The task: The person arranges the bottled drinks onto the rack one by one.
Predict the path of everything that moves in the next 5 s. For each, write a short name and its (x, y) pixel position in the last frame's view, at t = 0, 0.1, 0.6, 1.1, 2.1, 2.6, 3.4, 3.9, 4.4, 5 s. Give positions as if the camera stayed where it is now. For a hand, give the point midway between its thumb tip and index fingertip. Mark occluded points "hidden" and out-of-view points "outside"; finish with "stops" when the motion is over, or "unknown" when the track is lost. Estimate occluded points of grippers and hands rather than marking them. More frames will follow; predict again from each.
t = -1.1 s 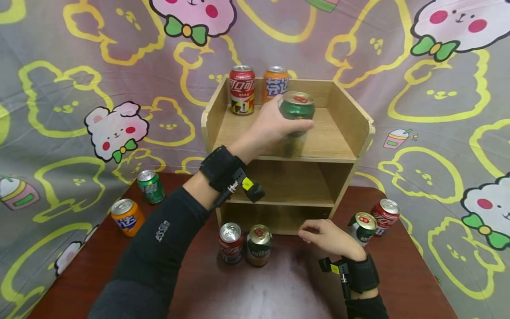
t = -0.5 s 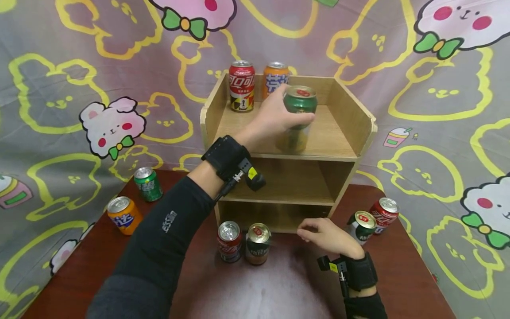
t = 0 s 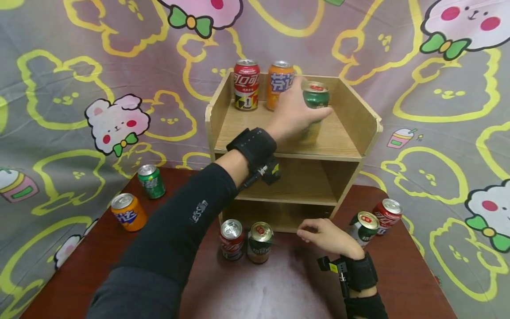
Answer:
green and gold kvass can: (312, 113) (313, 111) (318, 107) (317, 105) (318, 101) (319, 98) (323, 96) (321, 95) (319, 94) (317, 93)
left hand: (321, 95) (322, 93) (323, 85) (325, 84) (330, 87) (330, 84) (333, 80) (329, 81) stops

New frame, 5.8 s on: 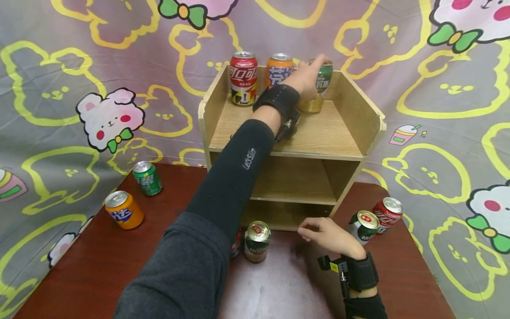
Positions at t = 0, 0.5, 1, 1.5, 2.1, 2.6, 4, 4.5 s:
left hand: (324, 79) (327, 78) (326, 73) (317, 102) (258, 172) (208, 203) (194, 202) (194, 202)
right hand: (300, 234) (300, 234) (300, 234) (296, 233) (296, 234) (296, 234) (362, 217) (361, 218)

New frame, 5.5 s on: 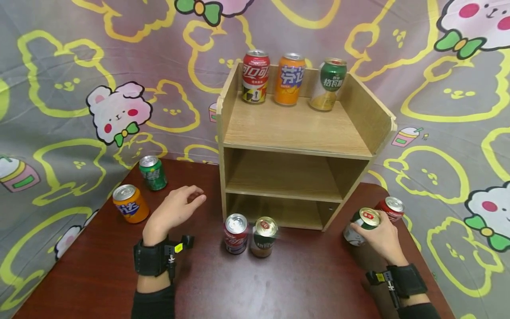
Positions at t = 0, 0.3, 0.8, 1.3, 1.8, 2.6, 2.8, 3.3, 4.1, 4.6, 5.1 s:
green and white kvass can: (361, 227) (361, 226) (362, 220) (368, 192) (358, 154) (333, 121) (323, 117) (307, 114) (302, 111) (299, 112) (290, 110)
left hand: (203, 197) (202, 197) (206, 199) (208, 201) (208, 201) (210, 201) (209, 201) (210, 201) stops
right hand: (363, 219) (361, 218) (359, 213) (365, 182) (355, 141) (326, 106) (317, 102) (304, 100) (300, 92) (295, 93) (283, 92)

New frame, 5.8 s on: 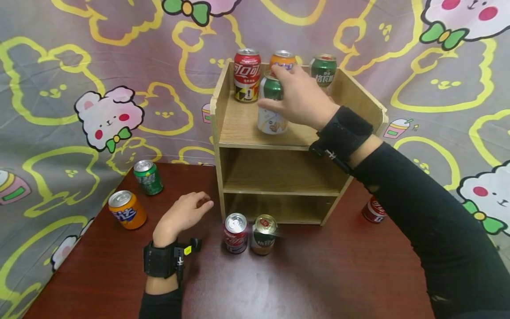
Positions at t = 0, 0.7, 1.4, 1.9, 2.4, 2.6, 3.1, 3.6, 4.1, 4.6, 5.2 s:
green and white kvass can: (273, 104) (274, 103) (261, 97) (254, 93) (250, 91) (248, 89) stops
right hand: (264, 84) (269, 93) (254, 87) (247, 84) (243, 80) (241, 79) unknown

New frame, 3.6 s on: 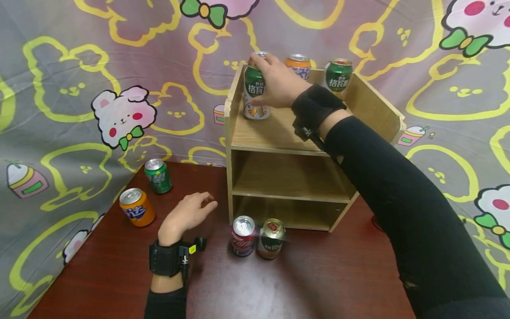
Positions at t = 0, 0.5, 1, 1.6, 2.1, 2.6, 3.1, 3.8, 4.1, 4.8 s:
orange Fanta can: (137, 207) (137, 207) (137, 207) (137, 207) (137, 207) (143, 208) (142, 206) (154, 198) (161, 190) (174, 192)
left hand: (214, 203) (211, 203) (205, 198) (194, 189) (147, 181) (131, 189) (136, 193) (149, 186) (158, 177) (175, 177)
right hand: (250, 77) (291, 106) (324, 179) (330, 214) (330, 221) (331, 220) (328, 219) (330, 220) (329, 220) (326, 222)

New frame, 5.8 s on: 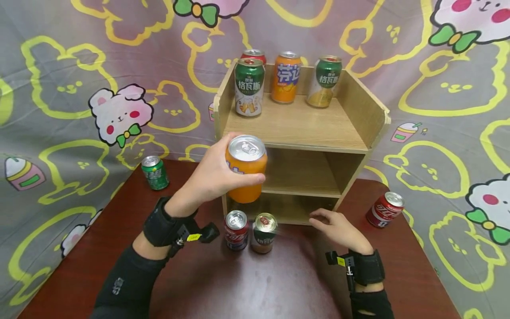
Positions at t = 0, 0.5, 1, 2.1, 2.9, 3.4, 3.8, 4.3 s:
orange Fanta can: (245, 169) (275, 125) (293, 105) (292, 105) (291, 101) (291, 96) (292, 94) (292, 91)
left hand: (257, 158) (288, 109) (305, 86) (301, 84) (307, 81) (307, 75) (305, 73) (302, 70)

